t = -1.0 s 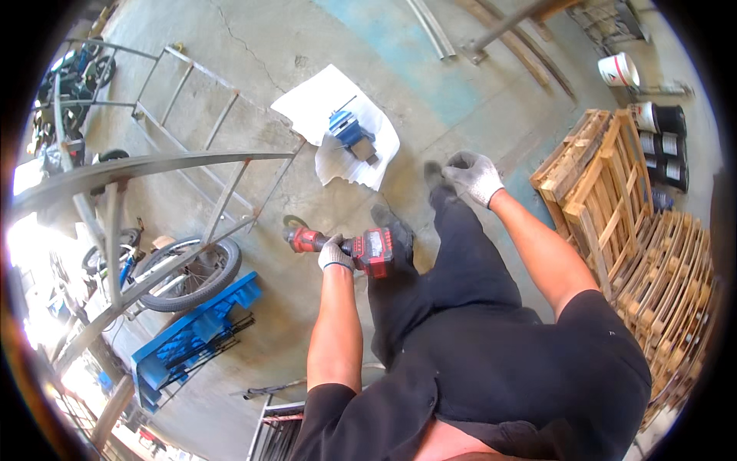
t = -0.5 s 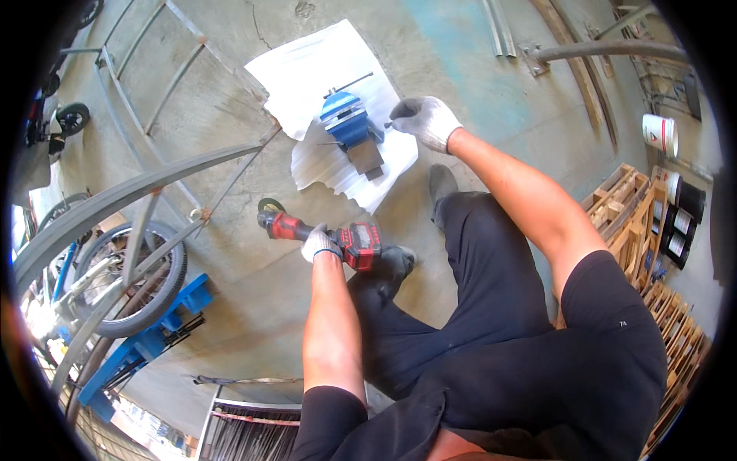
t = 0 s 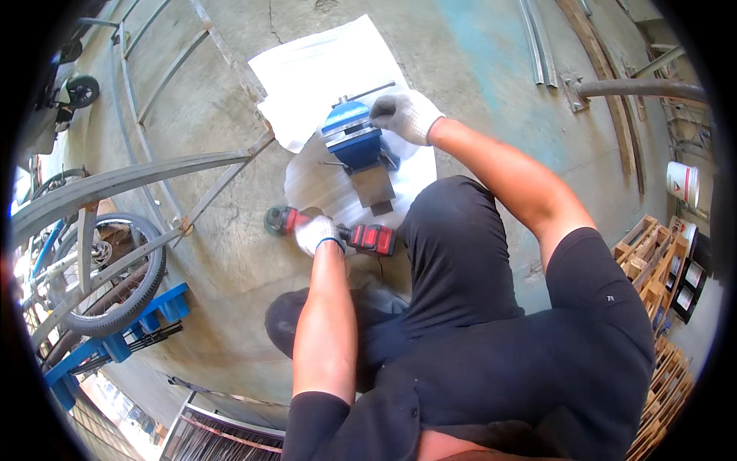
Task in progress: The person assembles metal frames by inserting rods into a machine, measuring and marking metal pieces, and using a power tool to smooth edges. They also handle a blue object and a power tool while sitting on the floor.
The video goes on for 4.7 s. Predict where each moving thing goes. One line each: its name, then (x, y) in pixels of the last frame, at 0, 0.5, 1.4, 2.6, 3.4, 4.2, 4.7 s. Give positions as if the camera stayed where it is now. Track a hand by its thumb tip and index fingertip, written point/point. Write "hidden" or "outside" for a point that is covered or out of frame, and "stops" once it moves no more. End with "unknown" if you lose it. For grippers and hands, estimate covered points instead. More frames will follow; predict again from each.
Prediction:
red and black cordless angle grinder: (327, 230) (355, 209) stops
blue bench vise: (358, 148) (358, 148) (358, 148) (358, 148) (356, 147) (431, 145) (412, 148)
white foam wrapping sheet: (322, 92) (322, 92) (322, 92) (322, 92) (322, 92) (443, 93) (453, 92)
left hand: (319, 215)/(318, 216) (355, 130)/(353, 117) (358, 131)/(356, 121) (330, 157)/(316, 160) (362, 168)/(340, 148) (422, 129)/(417, 108) (427, 164)/(404, 141)
right hand: (379, 122)/(375, 115) (371, 124)/(365, 118) (382, 94)/(383, 90) (381, 112)/(378, 111) (350, 103)/(349, 105) (447, 104)/(451, 109) (422, 102)/(421, 108)

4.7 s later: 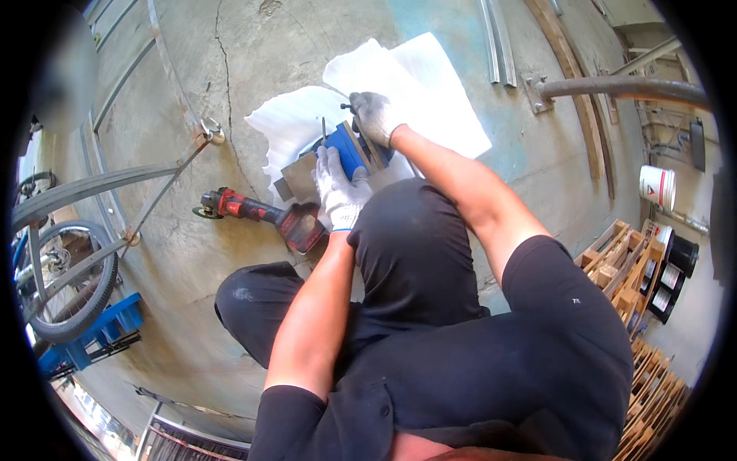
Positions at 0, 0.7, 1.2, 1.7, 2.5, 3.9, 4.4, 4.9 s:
blue bench vise: (339, 154) (371, 148) (366, 145) stops
white foam wrapping sheet: (386, 92) (405, 120) (425, 163) stops
small metal rod: hidden hidden (351, 175) (337, 153) (360, 179) stops
left hand: (359, 172)/(333, 148) (357, 117)/(351, 104) (341, 161)/(341, 160) (339, 155)/(349, 156) (350, 184)/(353, 188) (345, 179)/(346, 183) (348, 180)/(350, 186) (351, 180)/(352, 186)
right hand: (355, 105)/(356, 111) (410, 136)/(396, 146) (366, 143)/(364, 137) (349, 150)/(345, 147) (379, 209)/(376, 201) (361, 217)/(365, 207) (404, 182)/(399, 187) (418, 190)/(415, 188)

